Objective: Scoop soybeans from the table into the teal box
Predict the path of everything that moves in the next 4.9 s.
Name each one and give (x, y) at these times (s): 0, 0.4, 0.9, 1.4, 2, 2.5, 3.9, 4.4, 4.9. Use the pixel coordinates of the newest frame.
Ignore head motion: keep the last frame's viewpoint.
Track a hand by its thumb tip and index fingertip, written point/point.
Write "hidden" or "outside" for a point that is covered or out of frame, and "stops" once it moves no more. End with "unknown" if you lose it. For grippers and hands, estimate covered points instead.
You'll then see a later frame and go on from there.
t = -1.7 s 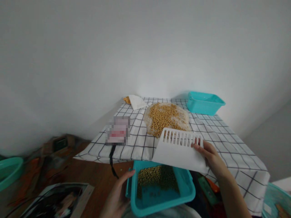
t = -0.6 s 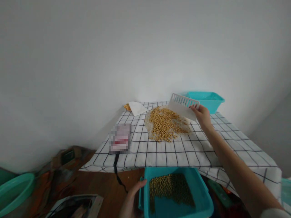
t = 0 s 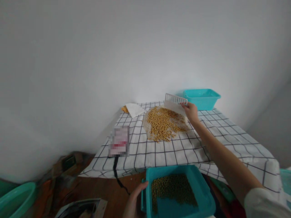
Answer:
white slotted plastic scraper: (176, 104) (172, 107) (167, 111) (165, 112) (164, 114) (163, 115) (162, 118) (162, 118) (161, 121)
teal box with side latches: (177, 193) (178, 192) (174, 191) (171, 190) (168, 190) (168, 190) (155, 191) stops

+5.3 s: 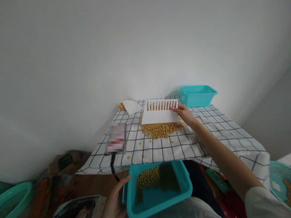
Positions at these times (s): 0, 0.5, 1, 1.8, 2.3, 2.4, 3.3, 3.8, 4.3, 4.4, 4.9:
white slotted plastic scraper: (161, 112) (161, 112) (163, 129) (150, 141) (172, 147) (188, 137) (204, 134) (190, 124) (185, 131) (186, 131) (198, 137)
teal box with side latches: (158, 187) (157, 186) (151, 186) (151, 185) (151, 185) (155, 185) (168, 186) stops
left hand: (133, 178)/(134, 175) (133, 177)/(133, 177) (124, 178)/(124, 178) (123, 178)/(123, 178) (125, 178)/(124, 180) (128, 177)/(128, 180) (140, 174)/(141, 176) (136, 177)/(140, 177) (139, 177)/(140, 177) (139, 176)/(140, 177) (140, 176)/(144, 175)
right hand: (171, 109)/(169, 109) (171, 109)/(170, 109) (172, 126)/(169, 128) (160, 144)/(157, 146) (184, 149)/(180, 148) (201, 144)/(199, 144) (218, 140)/(217, 139) (201, 127)/(199, 126) (196, 133)/(194, 133) (198, 134)/(196, 134) (211, 140)/(209, 139)

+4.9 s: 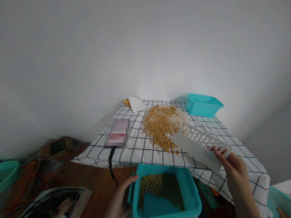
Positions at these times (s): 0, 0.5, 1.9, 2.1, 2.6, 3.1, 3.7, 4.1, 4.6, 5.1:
white slotted plastic scraper: (201, 147) (218, 161) (201, 156) (199, 155) (196, 154) (195, 155) (190, 151) (189, 152) (188, 150) (180, 151)
teal box with side latches: (165, 191) (171, 193) (171, 194) (171, 194) (173, 194) (170, 193) (169, 193) (168, 193) (168, 193) (164, 192)
left hand: (137, 175)/(140, 175) (140, 176)/(144, 176) (141, 179)/(143, 178) (141, 179)/(145, 178) (144, 176)/(147, 178) (142, 177)/(144, 178) (142, 176)/(143, 179) (141, 176)/(141, 179) (141, 176)/(144, 178) (138, 176)/(140, 175)
right hand: (214, 152)/(211, 150) (234, 166)/(230, 163) (216, 161)/(213, 162) (214, 159)/(209, 158) (210, 160)/(207, 158) (209, 161)/(205, 160) (203, 154)/(199, 154) (203, 157)/(199, 156) (201, 153)/(197, 153) (195, 155)/(191, 157)

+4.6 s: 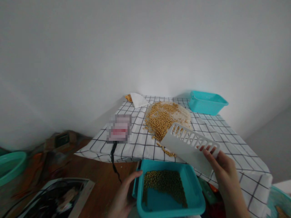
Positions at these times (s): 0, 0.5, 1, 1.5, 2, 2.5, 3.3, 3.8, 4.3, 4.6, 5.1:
white slotted plastic scraper: (190, 147) (182, 148) (205, 144) (197, 139) (189, 134) (191, 140) (192, 146) (191, 147) (192, 149) (188, 148) (188, 151)
right hand: (203, 151)/(199, 150) (197, 152)/(193, 153) (221, 150)/(218, 148) unknown

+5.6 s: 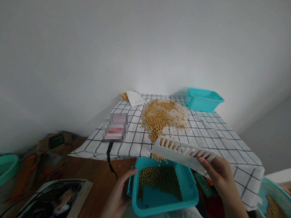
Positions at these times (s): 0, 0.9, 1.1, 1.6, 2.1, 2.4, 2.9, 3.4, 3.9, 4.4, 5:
white slotted plastic scraper: (183, 154) (204, 147) (200, 148) (205, 151) (210, 157) (209, 159) (205, 158) (201, 155) (197, 153) (195, 150) (208, 161)
teal box with side latches: (163, 184) (166, 186) (167, 187) (167, 186) stops
left hand: (139, 169)/(140, 169) (139, 171)/(140, 170) (139, 173)/(138, 172) (139, 172)/(142, 171) (142, 172)/(143, 173) (141, 171)/(143, 171) (141, 172)/(142, 172) (142, 172)/(143, 172) (142, 172)/(144, 172) (144, 170)/(147, 171) (141, 171)/(144, 172)
right hand: (197, 158)/(192, 157) (218, 153)/(216, 151) (214, 153)/(211, 152) (220, 156)/(219, 155) (226, 162)/(222, 160) (226, 163)/(222, 161) (222, 162)/(219, 161) (216, 159)/(212, 157) (213, 157)/(209, 156) (211, 154)/(207, 153) (226, 165)/(222, 163)

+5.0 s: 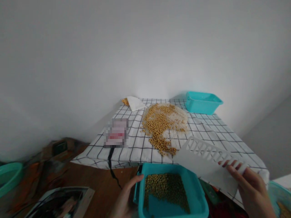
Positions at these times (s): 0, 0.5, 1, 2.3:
white slotted plastic scraper: (210, 165) (207, 162) (209, 160) (195, 157)
right hand: (228, 168)/(224, 166) (225, 166)/(222, 163) (225, 165)/(222, 163) (211, 161)/(206, 158)

